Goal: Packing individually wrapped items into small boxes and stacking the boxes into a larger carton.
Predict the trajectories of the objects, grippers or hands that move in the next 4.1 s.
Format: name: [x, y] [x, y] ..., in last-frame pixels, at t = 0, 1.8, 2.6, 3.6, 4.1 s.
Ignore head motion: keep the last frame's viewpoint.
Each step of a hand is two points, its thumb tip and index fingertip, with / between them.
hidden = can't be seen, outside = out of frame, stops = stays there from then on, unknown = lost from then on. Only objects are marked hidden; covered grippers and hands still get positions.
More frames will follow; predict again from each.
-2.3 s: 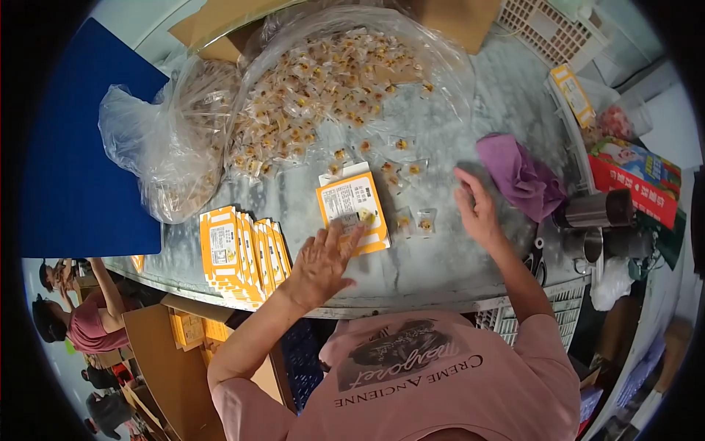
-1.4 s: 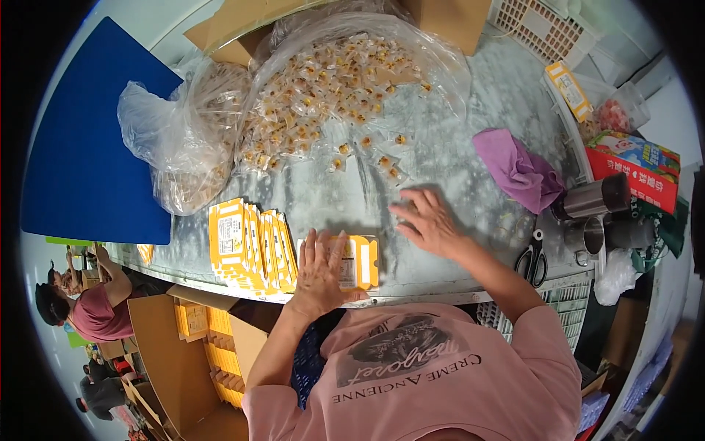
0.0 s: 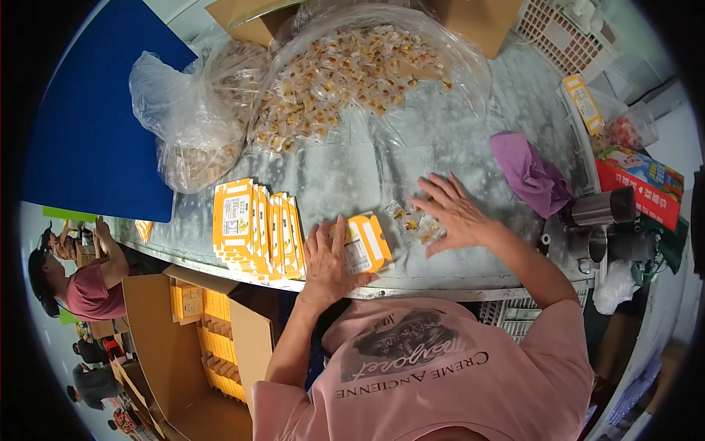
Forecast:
small yellow and white box: [355, 247] [382, 233] [378, 284] [252, 299] [181, 310]
left hand: [373, 279]/[339, 218] [399, 263]/[339, 222] [352, 272]/[356, 278] [270, 321]/[245, 294] [196, 313]/[187, 309]
right hand: [428, 249]/[414, 199] [408, 238]/[421, 195] [397, 265]/[394, 258] [334, 234]/[319, 220] [347, 245]/[343, 237]

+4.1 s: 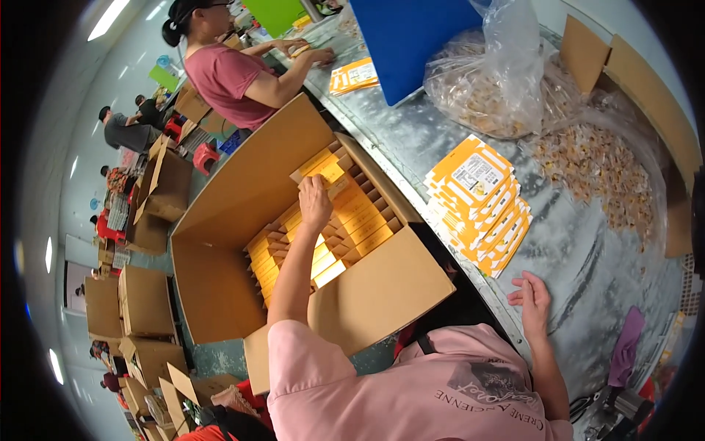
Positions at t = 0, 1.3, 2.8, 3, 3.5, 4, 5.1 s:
small yellow and white box: [324, 176] [344, 189] stops
small yellow and white box: [474, 174] [535, 241] [540, 359] [550, 313] [537, 327] [540, 332] [521, 301]
left hand: [323, 190]/[320, 180] [514, 210]/[517, 207] [524, 356]/[539, 316] [537, 305]/[535, 292] [526, 310]/[526, 286] [534, 303]/[523, 302] [501, 273]/[496, 274]
right hand: [525, 283]/[522, 274] [571, 231]/[572, 220] [546, 344]/[549, 328] [586, 307]/[591, 286] [560, 323]/[559, 307] [554, 323]/[558, 316] [619, 191]/[631, 180]

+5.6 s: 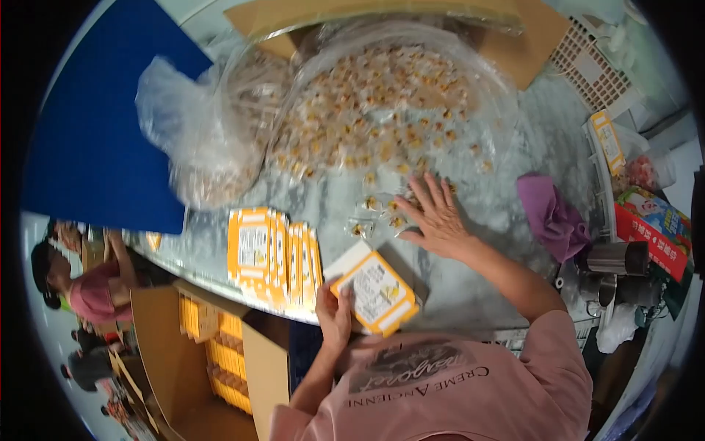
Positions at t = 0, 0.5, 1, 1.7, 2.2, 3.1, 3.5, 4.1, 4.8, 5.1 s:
small yellow and white box: [373, 290] [358, 307] [362, 309] [371, 317] [367, 315] [394, 267] [388, 270] [386, 278] stops
bunch of wrapped candies: [413, 207] [446, 243] [446, 243] [469, 244] [415, 239] [434, 259] [433, 260] [417, 272] [437, 302] [415, 268]
left hand: [346, 289]/[339, 278] [334, 324]/[319, 319] [372, 343]/[375, 290] [388, 341]/[364, 295] [384, 340]/[357, 294] [396, 295]/[392, 236] [388, 298]/[388, 242] [385, 305]/[383, 249] stops
right hand: [405, 234]/[399, 196] [491, 239]/[493, 218] [476, 260]/[482, 225] [437, 266]/[438, 243] [376, 265]/[359, 226] [445, 285]/[444, 239] [449, 283]/[457, 239] [416, 276]/[417, 277] [439, 308]/[434, 284] [417, 271]/[415, 256]

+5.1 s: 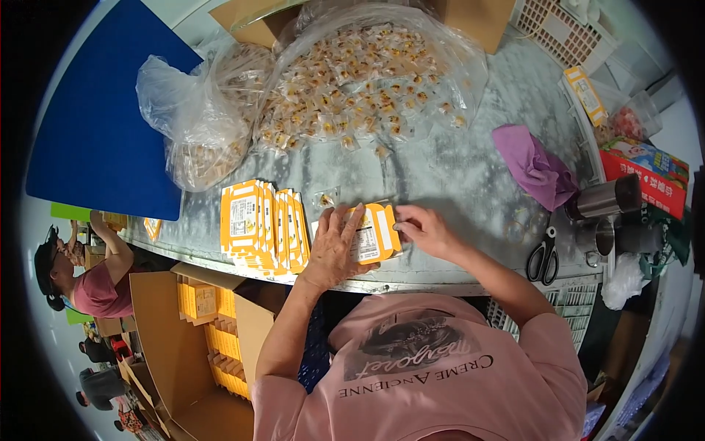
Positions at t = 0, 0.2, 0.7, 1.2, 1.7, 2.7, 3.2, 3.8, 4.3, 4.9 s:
small yellow and white box: [367, 234] [361, 232] [395, 237] [397, 269] [399, 274] [190, 331] [204, 304] stops
small yellow and white box: [241, 217] [241, 217] [241, 217] [241, 217] [241, 217] [241, 217] [241, 217] [240, 215] [233, 231] [289, 344]
left hand: [372, 265]/[361, 205] [370, 263]/[353, 205] [389, 248]/[349, 213] [374, 256]/[368, 255] [375, 264]/[372, 263] [202, 339]/[181, 324] [210, 307]/[199, 298] [238, 224]/[234, 225] [223, 232]/[216, 229] [238, 328]/[248, 334]
right hand: [399, 229]/[396, 215] [398, 226]/[393, 213] [420, 237]/[439, 190] [416, 250]/[412, 247] [418, 268]/[410, 260] [295, 266]/[284, 250] [313, 247]/[303, 235] [275, 256]/[258, 232] [261, 199]/[251, 172] [288, 275]/[278, 272]

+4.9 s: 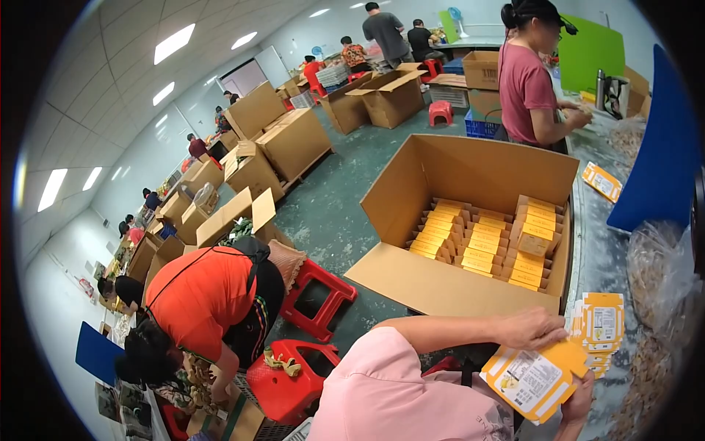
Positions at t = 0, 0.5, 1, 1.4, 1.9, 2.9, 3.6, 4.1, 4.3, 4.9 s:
small yellow and white box: [533, 378] [537, 414] [574, 403] [558, 430] [554, 440] [562, 408] [569, 419] [562, 419] [555, 433] [553, 430]
bunch of wrapped candies: hidden hidden hidden hidden hidden [599, 415] outside outside outside outside
left hand: [564, 337]/[549, 335] [536, 417]/[555, 379] [578, 390]/[580, 380] [570, 411]/[580, 399] [571, 412]/[562, 414] [565, 376]/[561, 377] [560, 395]/[584, 379] [526, 413]/[564, 425] [520, 428]/[563, 433] [516, 425]/[564, 424]
right hand: [571, 378]/[574, 365] [561, 396]/[574, 377] [587, 437]/[603, 415] outside/[568, 430] outside [597, 398]/[617, 390] outside [553, 440]/[571, 434] outside [596, 432]/[615, 433]

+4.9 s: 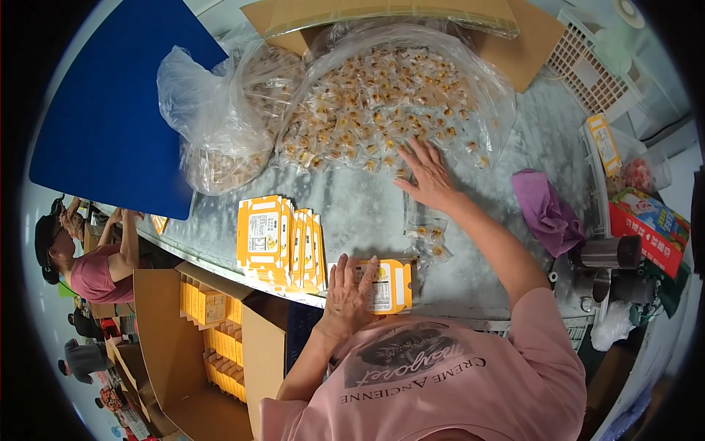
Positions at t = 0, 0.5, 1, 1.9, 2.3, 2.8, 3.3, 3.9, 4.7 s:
small yellow and white box: [377, 286] [376, 286] [377, 287] [381, 289] [369, 280] [347, 269] [374, 269] [388, 265] [413, 244]
bunch of wrapped candies: [427, 241] [427, 241] [424, 235] [429, 240] [439, 225] [433, 232] [424, 244] [427, 251] hidden
left hand: [384, 311]/[376, 258] [385, 311]/[373, 258] [384, 311]/[373, 260] [382, 317]/[373, 264] [369, 315]/[350, 259] [373, 305]/[318, 255] [382, 297]/[356, 249] [393, 293]/[377, 239] [412, 270]/[374, 230]
right hand: [399, 178]/[402, 146] [397, 201]/[396, 174] [407, 205]/[401, 182] [401, 235]/[390, 218] [471, 186]/[464, 169] [428, 273]/[425, 250] [435, 265]/[415, 210] [434, 263]/[433, 231] [439, 248]/[455, 212]

